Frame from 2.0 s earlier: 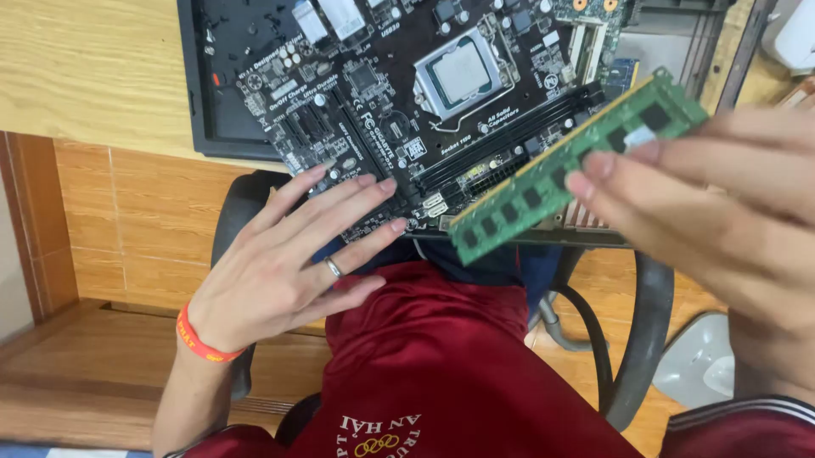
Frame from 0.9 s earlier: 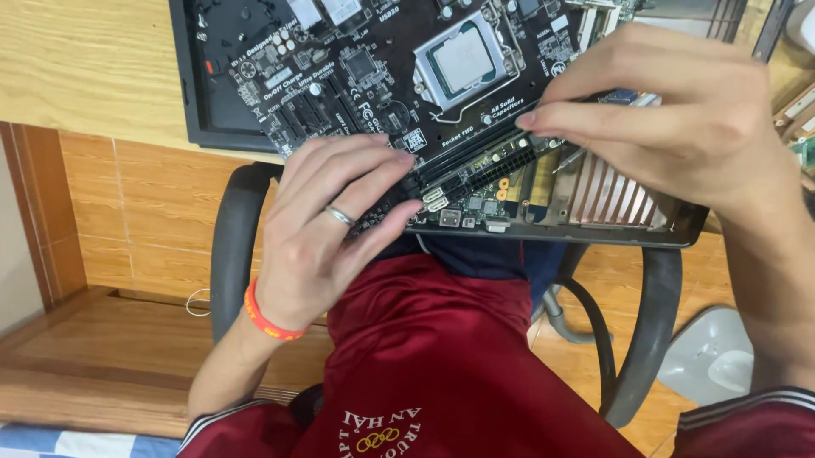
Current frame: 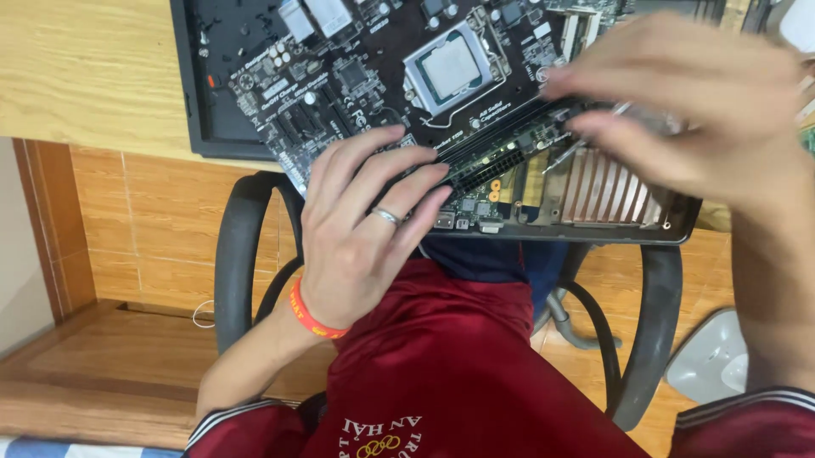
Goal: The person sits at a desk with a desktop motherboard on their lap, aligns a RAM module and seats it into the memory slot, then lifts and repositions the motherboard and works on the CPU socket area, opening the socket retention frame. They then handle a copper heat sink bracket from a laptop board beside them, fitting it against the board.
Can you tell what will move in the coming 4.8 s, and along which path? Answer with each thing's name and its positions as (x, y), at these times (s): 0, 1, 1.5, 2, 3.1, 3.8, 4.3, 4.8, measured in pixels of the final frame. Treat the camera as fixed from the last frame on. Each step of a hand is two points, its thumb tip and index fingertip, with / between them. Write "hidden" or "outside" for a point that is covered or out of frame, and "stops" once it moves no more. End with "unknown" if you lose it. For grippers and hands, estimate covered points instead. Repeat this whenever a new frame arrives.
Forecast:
black desktop motherboard: (395, 92) (402, 94) (402, 92) (396, 113) (423, 76) (411, 75) stops
green RAM stick with black chips and red label: (494, 140) (489, 148) (490, 146) (477, 159) (478, 179) (466, 191) (458, 201) (463, 202)
left hand: (441, 194)/(437, 167) (337, 226)/(340, 198) (335, 225)/(258, 160) (315, 210)/(262, 163) (364, 228)/(339, 162) (393, 204)/(341, 152) (376, 207)/(326, 145) (382, 212)/(333, 159)
right hand: (567, 119)/(559, 82) (568, 78)/(600, 80) (559, 82)/(600, 89) (562, 100)/(588, 124) (566, 165)/(544, 105) (535, 183)/(523, 116) (551, 205)/(528, 126) (537, 198)/(517, 142)

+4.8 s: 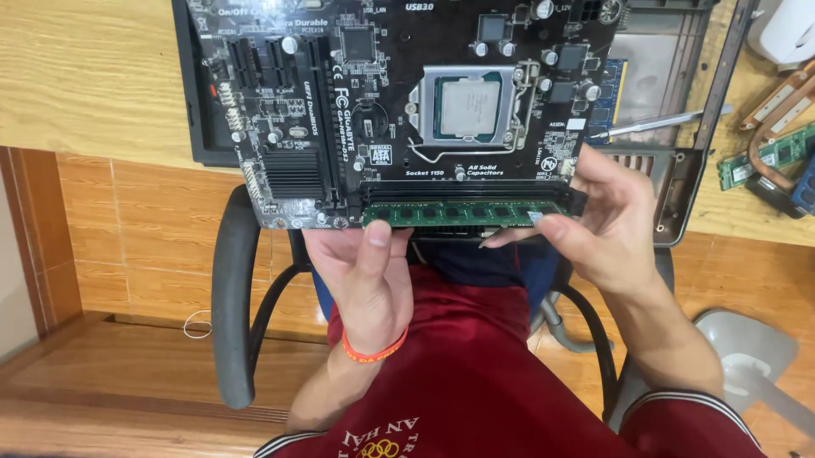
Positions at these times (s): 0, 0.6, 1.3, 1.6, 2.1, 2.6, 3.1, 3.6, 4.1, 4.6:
black desktop motherboard: (410, 92) (410, 101) (402, 113) (378, 101) (382, 101) (394, 99) (393, 101) (398, 105) stops
green RAM stick with black chips and red label: (465, 215) (466, 226) (477, 239) (471, 196) (503, 203) (601, 136) (595, 148) (457, 180) stops
left hand: (383, 226)/(333, 172) (392, 240)/(347, 180) (304, 233)/(343, 175) (320, 209)/(344, 161) (310, 194)/(330, 141) (319, 189)/(352, 138) (318, 188)/(356, 140) (319, 191)/(362, 145) (324, 188)/(371, 153) (323, 192)/(361, 149)
right hand: (539, 212)/(518, 155) (543, 240)/(542, 173) (560, 246)/(550, 168) (533, 235)/(615, 92) (536, 180)/(532, 170) (634, 152)/(631, 141) (598, 197)/(603, 169) (491, 204)/(463, 168) (494, 203)/(463, 174) (502, 205)/(468, 175)

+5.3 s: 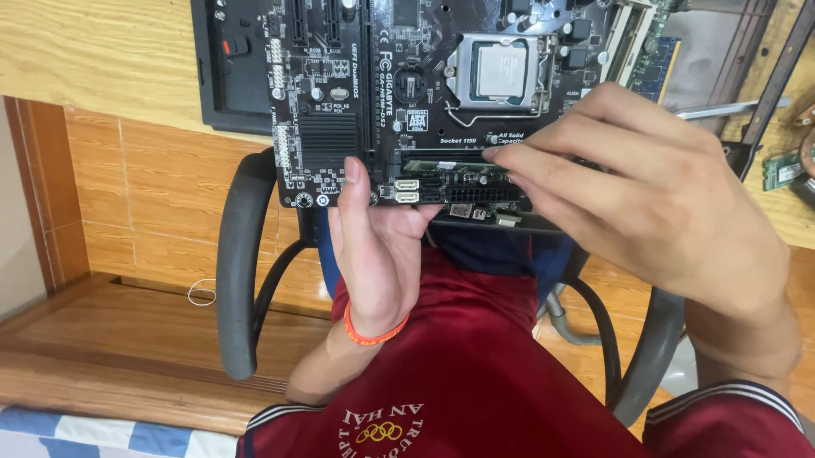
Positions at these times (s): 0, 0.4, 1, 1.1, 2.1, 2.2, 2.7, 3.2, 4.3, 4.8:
black desktop motherboard: (430, 79) (429, 78) (432, 75) (432, 78) (432, 74) (437, 74) (468, 82) (445, 81) (447, 72) (433, 85)
green RAM stick with black chips and red label: (492, 165) (490, 164) (491, 161) (491, 164) (507, 170) (506, 173) (514, 211) (498, 217) (495, 195) (484, 206)
left hand: (346, 167)/(396, 141) (344, 164)/(386, 119) (347, 158)/(399, 124) (346, 161)/(395, 119) (412, 174)/(395, 139) (406, 175)/(389, 140) (415, 216)/(380, 166) (419, 225)/(385, 178) (422, 186)/(402, 131) (415, 194)/(392, 161)
right hand: (528, 191)/(499, 153) (527, 195)/(498, 154) (534, 194)/(499, 158) (538, 193)/(501, 157) (621, 168)/(636, 122) (660, 146)/(672, 111) (620, 231)/(578, 178) (583, 238)/(566, 193) (559, 204)/(535, 155) (557, 213)/(534, 163)

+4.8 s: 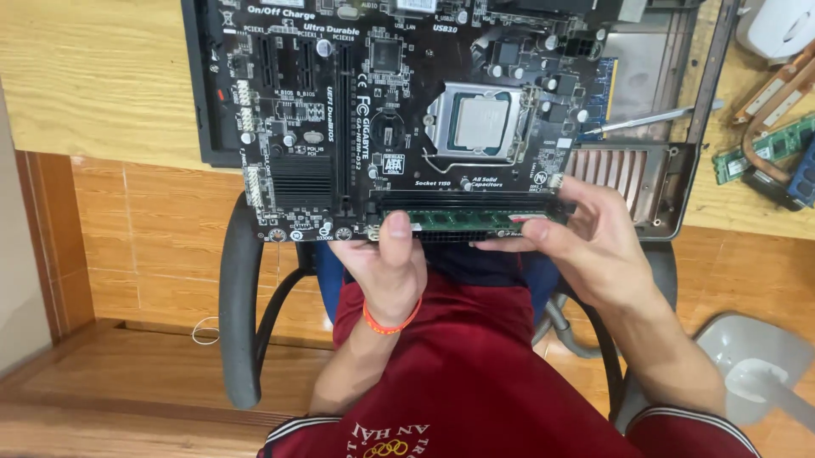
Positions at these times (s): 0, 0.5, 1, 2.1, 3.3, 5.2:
black desktop motherboard: (410, 117) (417, 111) (436, 134) (424, 118) (427, 116) (437, 116)
green RAM stick with black chips and red label: (466, 223) (471, 219) (488, 204) (492, 197) stops
green RAM stick with plain back: (772, 149) (772, 149) (772, 149) (799, 148) hidden (703, 148)
copper heat sink with bracket: (756, 125) (756, 125) (756, 125) (756, 125) (789, 105) (732, 130)
left hand: (401, 216)/(379, 187) (390, 211)/(349, 155) (296, 198)/(399, 205) (280, 185)/(303, 241) (300, 200)/(307, 218) (315, 197)/(316, 208)
right hand: (531, 225)/(509, 181) (544, 220)/(519, 190) (571, 186)/(538, 174) outside/(810, 116) outside (758, 156)/(757, 132)

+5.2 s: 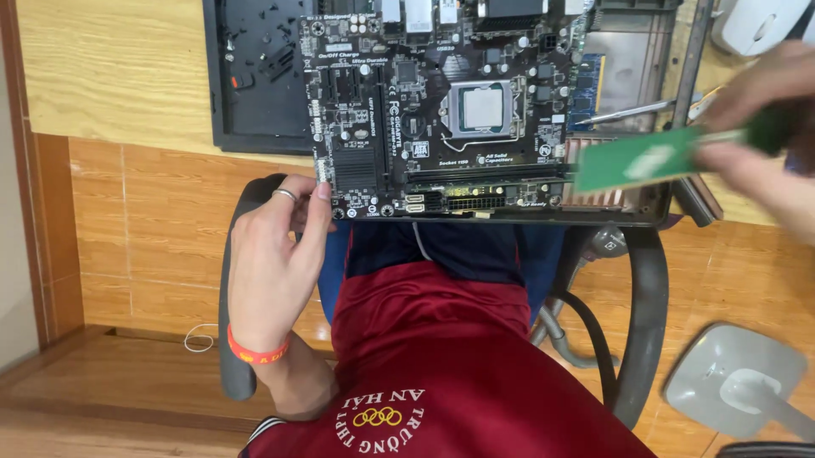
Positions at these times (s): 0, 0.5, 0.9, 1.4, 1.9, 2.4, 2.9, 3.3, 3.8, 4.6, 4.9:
green RAM stick with plain back: (675, 153) (495, 162) (496, 180) (491, 174) stops
left hand: (325, 186)/(323, 199) (324, 189)/(320, 194) (307, 194)/(307, 187) (325, 195)/(323, 171) (327, 190)/(326, 163) (345, 201)/(345, 175) (422, 222)/(425, 177) (417, 218)/(428, 178) (414, 212)/(424, 176) (415, 212)/(424, 178) (436, 220)/(438, 175)
right hand: (723, 160)/(721, 138) (542, 158)/(533, 135) (523, 176)/(512, 156) (514, 177)/(506, 159) (518, 175)/(510, 156) (523, 170)/(514, 150) (524, 167)/(517, 149) (523, 179)/(512, 159) (533, 184)/(522, 159) (527, 186)/(519, 162) (513, 203)/(516, 167)

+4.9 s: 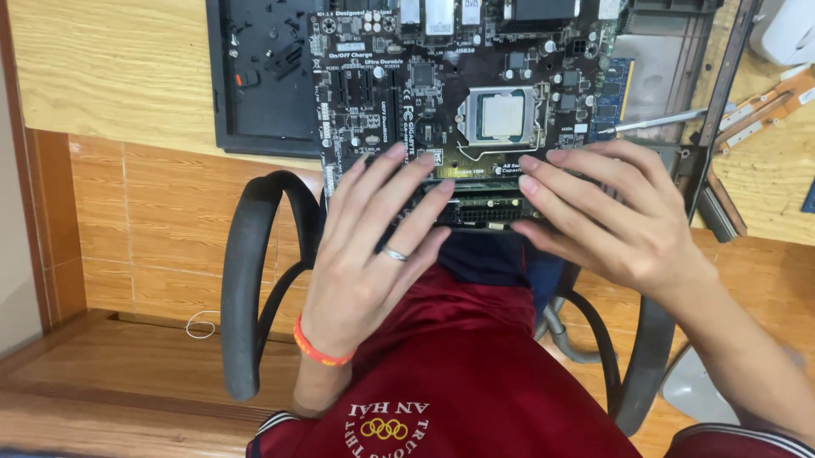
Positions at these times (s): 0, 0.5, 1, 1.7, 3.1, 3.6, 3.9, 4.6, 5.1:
black desktop motherboard: (458, 117) (449, 116) (452, 120) (455, 136) (452, 128) (453, 123) (453, 123) (455, 124) (450, 134)
green RAM stick with black chips and red label: (499, 195) (492, 194) (495, 195) (503, 202) (510, 182) (503, 184) (508, 185) (509, 188) (512, 208)
green RAM stick with plain back: (502, 184) (493, 183) (495, 185) (503, 191) (509, 166) (505, 168) (510, 168) (511, 174) (513, 199)
left hand: (440, 231)/(443, 186) (430, 237)/(444, 182) (426, 234)/(446, 186) (446, 258)/(453, 175) (414, 188)/(439, 141) (431, 218)/(407, 146) (428, 217)/(407, 150) (418, 211)/(409, 152) (413, 217)/(422, 194)
right hand: (521, 214)/(526, 179) (515, 236)/(522, 180) (521, 225)/(520, 177) (557, 186)/(541, 164) (598, 176)/(583, 140) (623, 170)/(604, 141) (618, 185)/(619, 140) (620, 189)/(614, 143) (616, 205)/(594, 158)

